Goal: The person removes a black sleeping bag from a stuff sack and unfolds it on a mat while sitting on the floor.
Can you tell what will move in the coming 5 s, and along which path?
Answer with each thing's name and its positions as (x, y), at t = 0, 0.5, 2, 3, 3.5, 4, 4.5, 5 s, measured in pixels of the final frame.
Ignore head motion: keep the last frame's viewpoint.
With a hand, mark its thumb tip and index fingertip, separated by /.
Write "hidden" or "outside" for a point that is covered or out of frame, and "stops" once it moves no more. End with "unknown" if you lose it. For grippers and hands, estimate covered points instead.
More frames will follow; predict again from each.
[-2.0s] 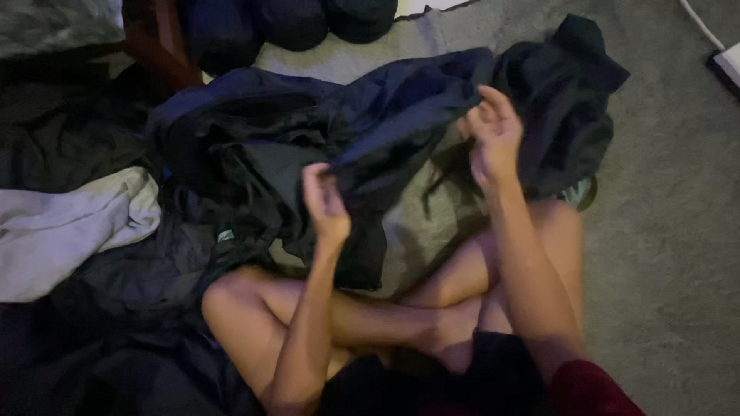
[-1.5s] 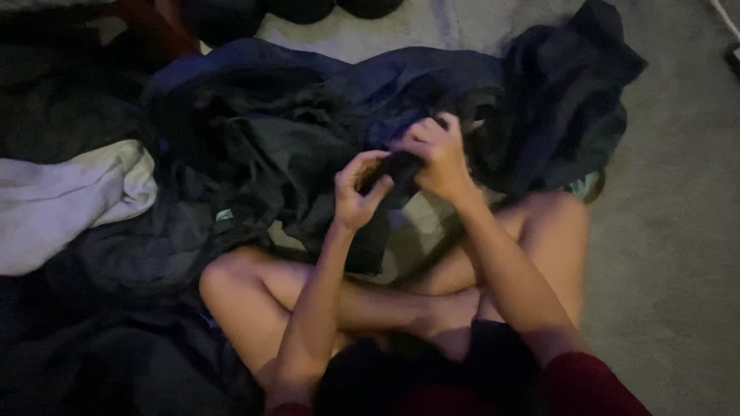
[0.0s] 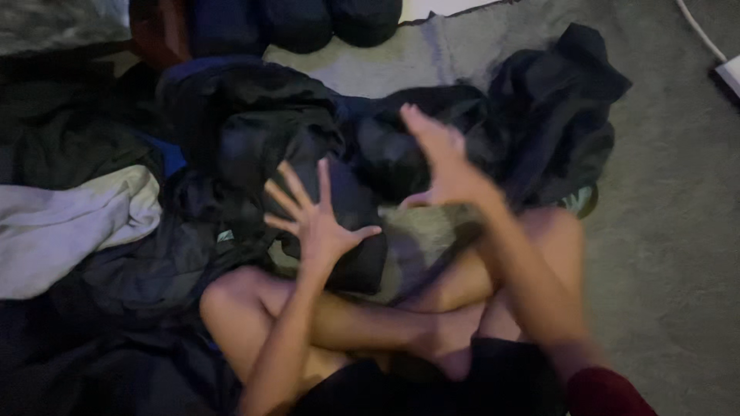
black nylon sleeping bag: (318, 150) (322, 146) (346, 112) (337, 111) (337, 113) (335, 116) stops
left hand: (376, 241)/(319, 168) (292, 186)/(236, 164) (301, 202)/(314, 196) (360, 192)/(364, 187) (359, 192)/(364, 189) (353, 191)/(361, 192) (348, 194)/(358, 195) (362, 194)/(359, 189)
right hand: (401, 219)/(407, 117) (395, 199)/(404, 104) (467, 180)/(459, 154) (366, 197)/(365, 187) (376, 189)/(374, 178) (368, 192)/(365, 190) (376, 191)/(374, 187) (366, 191)/(367, 194)

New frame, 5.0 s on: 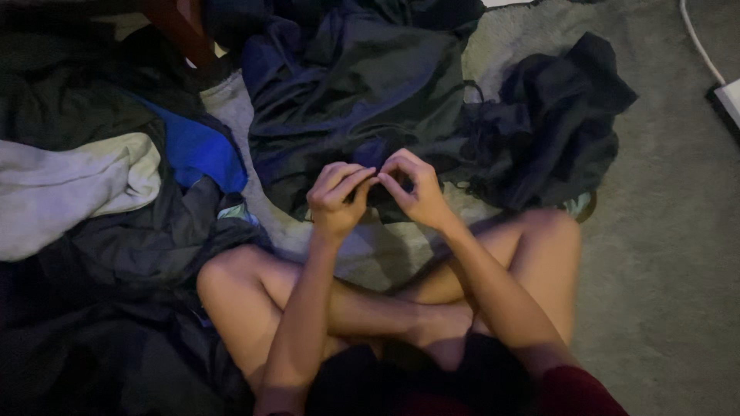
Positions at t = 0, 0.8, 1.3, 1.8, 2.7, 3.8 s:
left hand: (378, 181)/(375, 176) (369, 176)/(373, 178) (379, 172)/(381, 171) (386, 167)/(384, 151) (378, 157)/(381, 157) (387, 167)/(386, 162)
right hand: (380, 179)/(381, 182) (387, 181)/(389, 184) (390, 179)/(395, 185) (408, 154)/(412, 162) (403, 155)/(406, 163) (420, 156)/(425, 164)

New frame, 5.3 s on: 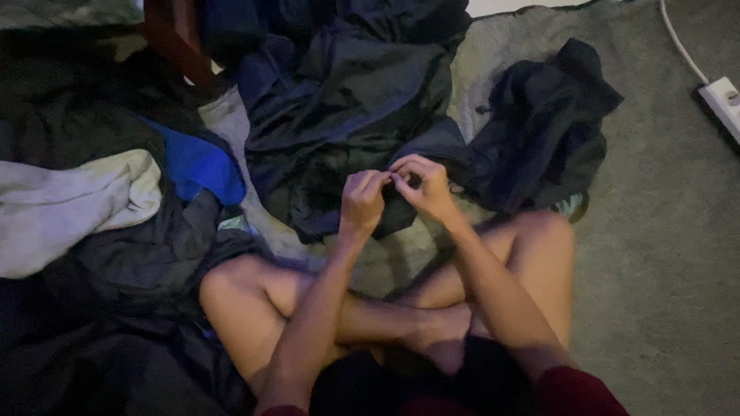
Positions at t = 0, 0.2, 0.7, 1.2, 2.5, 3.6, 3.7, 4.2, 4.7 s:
black nylon sleeping bag: (350, 113) (349, 115) (350, 114) (348, 115) (341, 116) (383, 128) (389, 133) (382, 135) (384, 136)
left hand: (391, 180)/(393, 179) (388, 180)/(390, 177) (385, 187)/(391, 182) (391, 183)/(394, 178) (382, 178)/(385, 174) (234, 187)/(251, 176) (290, 168)/(297, 171) (325, 175)/(330, 173) (374, 193)/(372, 195)
right hand: (392, 181)/(398, 185) (404, 175)/(407, 180) (395, 185)/(398, 187) (399, 178)/(399, 182) (387, 181)/(393, 183) (500, 103)/(509, 91) (415, 177)/(431, 152) (367, 230)/(363, 184) (369, 217)/(371, 189)

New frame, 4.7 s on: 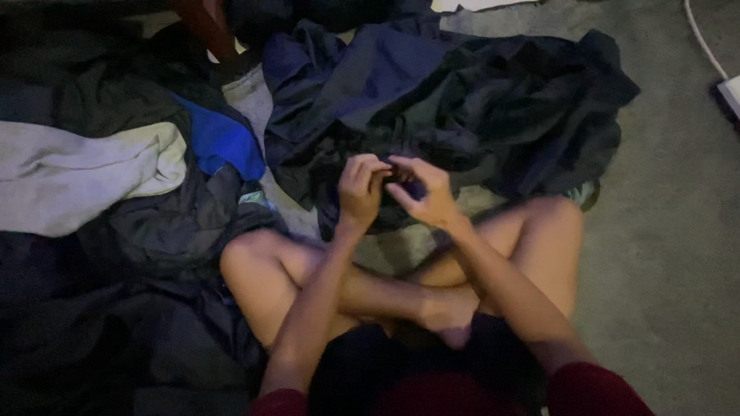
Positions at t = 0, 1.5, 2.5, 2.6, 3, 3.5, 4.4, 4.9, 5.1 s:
left hand: (392, 170)/(390, 172) (394, 197)/(397, 201) (393, 176)/(398, 175) (378, 174)/(392, 172) (389, 185)/(393, 179) (395, 188)/(400, 178) (393, 173)/(395, 168) (393, 180)/(398, 180) (396, 181)/(397, 184)
right hand: (385, 195)/(389, 166) (409, 196)/(410, 195) (399, 174)/(401, 175) (400, 176)/(401, 179) (398, 175)/(403, 178) (409, 173)/(414, 177) (416, 165)/(419, 171) (407, 178)/(407, 183) (416, 176)/(417, 179)

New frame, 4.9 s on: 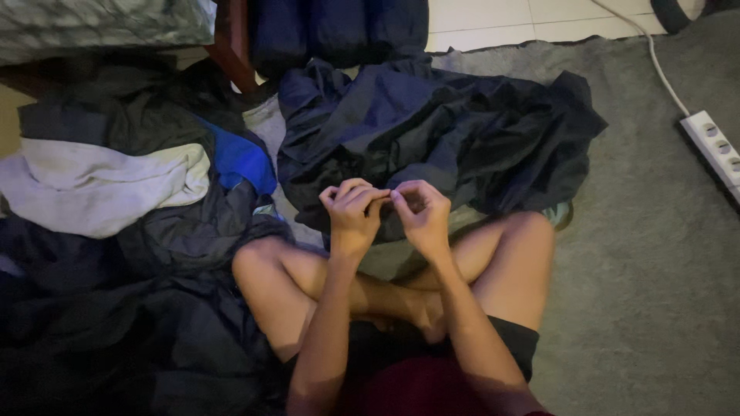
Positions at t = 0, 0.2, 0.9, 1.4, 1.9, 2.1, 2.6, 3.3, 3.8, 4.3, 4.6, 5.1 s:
black nylon sleeping bag: (399, 143) (400, 142) (400, 144) (398, 146) (402, 145) (400, 145) (400, 145) (399, 142) (391, 149) (384, 150) stops
left hand: (385, 202)/(388, 202) (387, 203)/(388, 205) (391, 202)/(389, 193) (387, 189)/(387, 179) (387, 195)/(389, 195) (410, 204)/(404, 197) (386, 187)/(385, 189) (386, 184)/(392, 186) (410, 193)/(410, 193) (406, 180)/(415, 178) (369, 166)/(383, 167) (298, 115)/(325, 118)
right hand: (396, 200)/(395, 204) (404, 198)/(404, 201) (419, 186)/(420, 193) (420, 182)/(422, 187) (423, 186)/(426, 192) (416, 189)/(418, 196) (433, 179)/(432, 184) (443, 174)/(444, 179) (445, 177)/(445, 184) (408, 174)/(414, 180) (407, 191)/(422, 186) (474, 146)/(486, 149)

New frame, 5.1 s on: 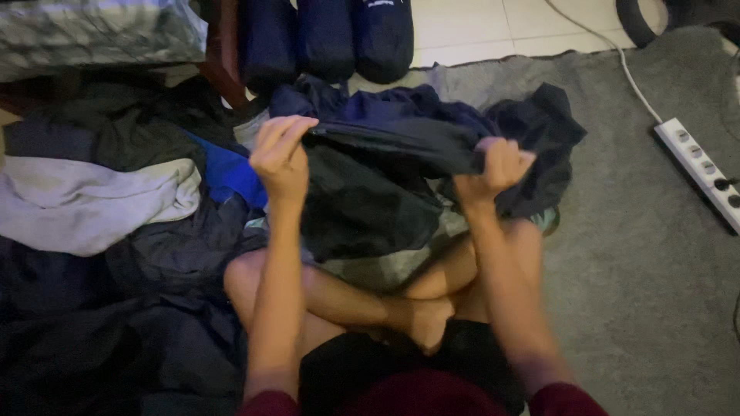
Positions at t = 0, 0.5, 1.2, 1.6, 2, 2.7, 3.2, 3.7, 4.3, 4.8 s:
left hand: (294, 126)/(320, 129) (379, 201)/(381, 195) (385, 191)/(391, 192) (371, 186)/(377, 191) (395, 196)/(394, 199) (398, 199)/(402, 197) (399, 194)/(394, 202) (384, 188)/(384, 193) (391, 211)/(385, 221) (395, 211)/(395, 211)
right hand: (463, 155)/(475, 158) (423, 218)/(417, 193) (393, 193)/(399, 194) (421, 184)/(423, 186) (412, 190)/(415, 192) (417, 191)/(418, 192) (402, 202)/(405, 208) (396, 204)/(405, 196) (418, 203)/(419, 205) (421, 202)/(422, 206)

